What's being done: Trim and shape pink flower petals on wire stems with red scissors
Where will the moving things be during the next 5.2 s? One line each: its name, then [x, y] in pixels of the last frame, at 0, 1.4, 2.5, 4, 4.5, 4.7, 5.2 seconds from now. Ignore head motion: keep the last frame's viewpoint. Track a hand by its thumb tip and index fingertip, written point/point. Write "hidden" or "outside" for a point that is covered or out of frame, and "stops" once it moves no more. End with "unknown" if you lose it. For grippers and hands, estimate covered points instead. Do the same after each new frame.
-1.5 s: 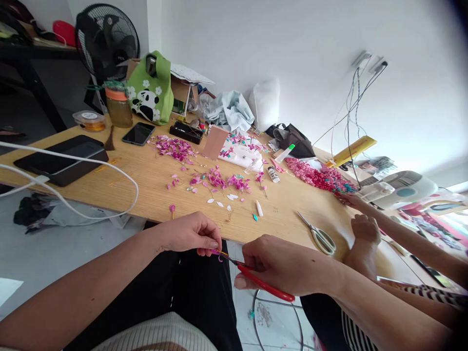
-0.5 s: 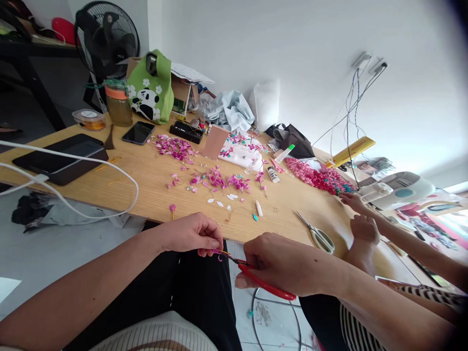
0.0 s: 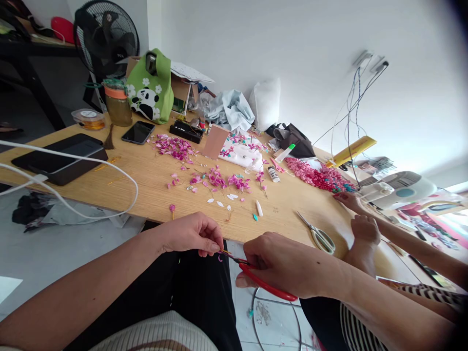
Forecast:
red-handled scissors: [256, 275] [256, 275] [257, 270] [243, 246] [235, 248] [232, 251] [231, 252]
pink petal on wire stem: [219, 252] [220, 251] [222, 230] [224, 249] [229, 240] stops
left hand: [224, 252]/[221, 251] [225, 253]/[222, 252] [224, 229]/[222, 231] [225, 236]/[227, 240] [230, 244]/[229, 244] stops
right hand: [236, 282]/[267, 278] [234, 281]/[264, 280] [242, 266]/[252, 272] [232, 256]/[234, 244] [232, 247]/[228, 242] stops

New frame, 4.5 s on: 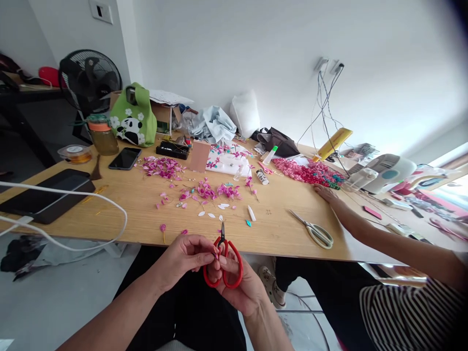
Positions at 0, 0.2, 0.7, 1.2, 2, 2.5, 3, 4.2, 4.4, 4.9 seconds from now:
red-handled scissors: [223, 259] [220, 263] [220, 264] [225, 260] [220, 281] [220, 277] [221, 275] [222, 270] stops
pink petal on wire stem: [216, 252] [215, 253] [216, 254] [213, 249] [210, 240] [210, 240] [210, 239] [209, 236] stops
left hand: [217, 255]/[217, 256] [218, 255]/[216, 258] [217, 257]/[216, 258] [215, 251]/[211, 257] [215, 240]/[212, 247] [214, 239]/[214, 248] [214, 238]/[213, 249] [215, 238]/[213, 244] stops
right hand: [219, 259]/[218, 254] [217, 262]/[214, 255] [217, 262]/[214, 255] [224, 250]/[218, 257] [215, 277]/[220, 280] [217, 275]/[219, 275] [218, 273]/[219, 268] [221, 266]/[222, 271] stops

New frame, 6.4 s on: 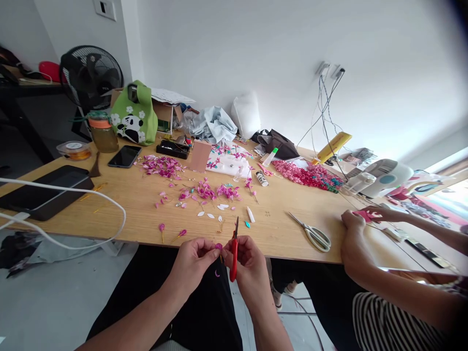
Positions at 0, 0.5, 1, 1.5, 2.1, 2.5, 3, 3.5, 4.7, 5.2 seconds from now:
red-handled scissors: [235, 253] [240, 255] [237, 256] [237, 255] [231, 290] [228, 283] [226, 281] [225, 284] [225, 290] [224, 292]
left hand: [224, 249]/[221, 256] [223, 247]/[221, 253] [227, 251]/[224, 258] [227, 253]/[224, 259] [219, 240]/[215, 248] stops
right hand: [222, 249]/[231, 249] [228, 251]/[236, 251] [225, 251]/[232, 251] [224, 249]/[233, 251] [223, 283]/[231, 287] [221, 280]/[232, 286] [225, 280]/[231, 285] [221, 279]/[230, 289] [216, 277]/[221, 292] [216, 280]/[222, 292]

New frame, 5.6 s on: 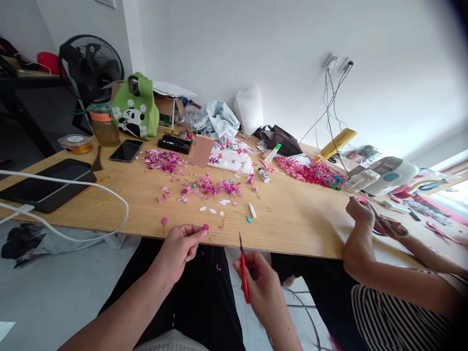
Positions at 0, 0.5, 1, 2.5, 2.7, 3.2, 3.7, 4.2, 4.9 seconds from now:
red-handled scissors: [244, 271] [248, 236] [251, 234] stops
pink petal on wire stem: [206, 229] [204, 231] [214, 232] [212, 236] [213, 235] [217, 233] [208, 230] [210, 243] [217, 260]
left hand: [211, 231]/[206, 236] [209, 233]/[205, 237] [217, 231]/[213, 236] [218, 228]/[213, 240] [215, 223]/[214, 239] [223, 233]/[219, 243] [213, 227]/[210, 241] [213, 242]/[211, 255] [218, 258]/[213, 271]
right hand: [236, 260]/[240, 269] [251, 234]/[250, 240] [235, 234]/[228, 246] [216, 243]/[213, 254] [218, 242]/[214, 253] [219, 241]/[214, 250] [235, 262]/[230, 271] [232, 266]/[229, 276] [224, 254]/[220, 264]

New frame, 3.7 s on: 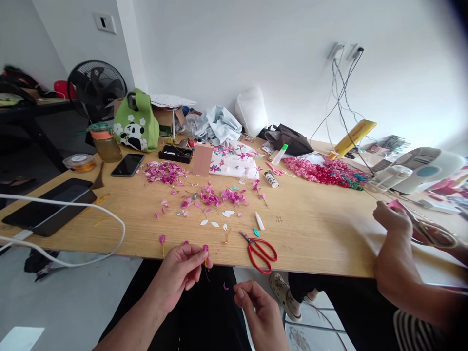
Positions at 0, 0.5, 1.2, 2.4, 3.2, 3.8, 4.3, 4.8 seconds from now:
pink petal on wire stem: [205, 251] [208, 267] [216, 288] [220, 284] [217, 282] [218, 280] [215, 286] [214, 290]
left hand: [210, 248]/[208, 264] [211, 267]/[209, 280] [217, 286]/[212, 301] [212, 286]/[208, 297] [208, 282]/[216, 285] [206, 278]/[210, 288] [208, 282]/[212, 290] [207, 286]/[214, 295]
right hand: [239, 287]/[235, 296] [235, 293]/[233, 304] [223, 281]/[221, 292] [222, 273]/[225, 291] [219, 270]/[222, 292] [222, 287]/[216, 276] [222, 286]/[215, 296] [221, 291]/[215, 300]

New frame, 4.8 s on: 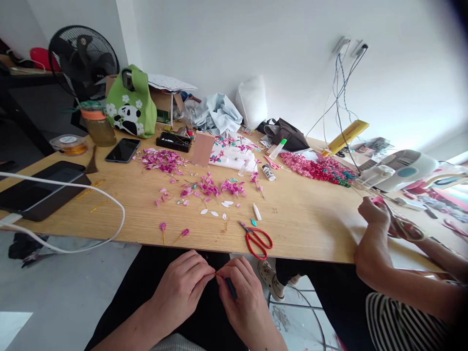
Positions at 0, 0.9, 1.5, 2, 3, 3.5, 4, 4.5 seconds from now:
pink petal on wire stem: [217, 274] [219, 286] [221, 286] [221, 280] stops
left hand: [210, 270]/[217, 279] [208, 282]/[219, 290] [209, 286]/[220, 292] [208, 282]/[219, 287] [211, 281]/[222, 282] [210, 278]/[220, 286] [211, 285]/[219, 297] [211, 282]/[220, 292]
right hand: [224, 275]/[218, 283] [225, 287]/[219, 298] [226, 286]/[223, 301] [226, 285]/[219, 289] [229, 283]/[223, 292] [227, 282]/[221, 293] [229, 285]/[223, 299] [229, 281]/[223, 293]

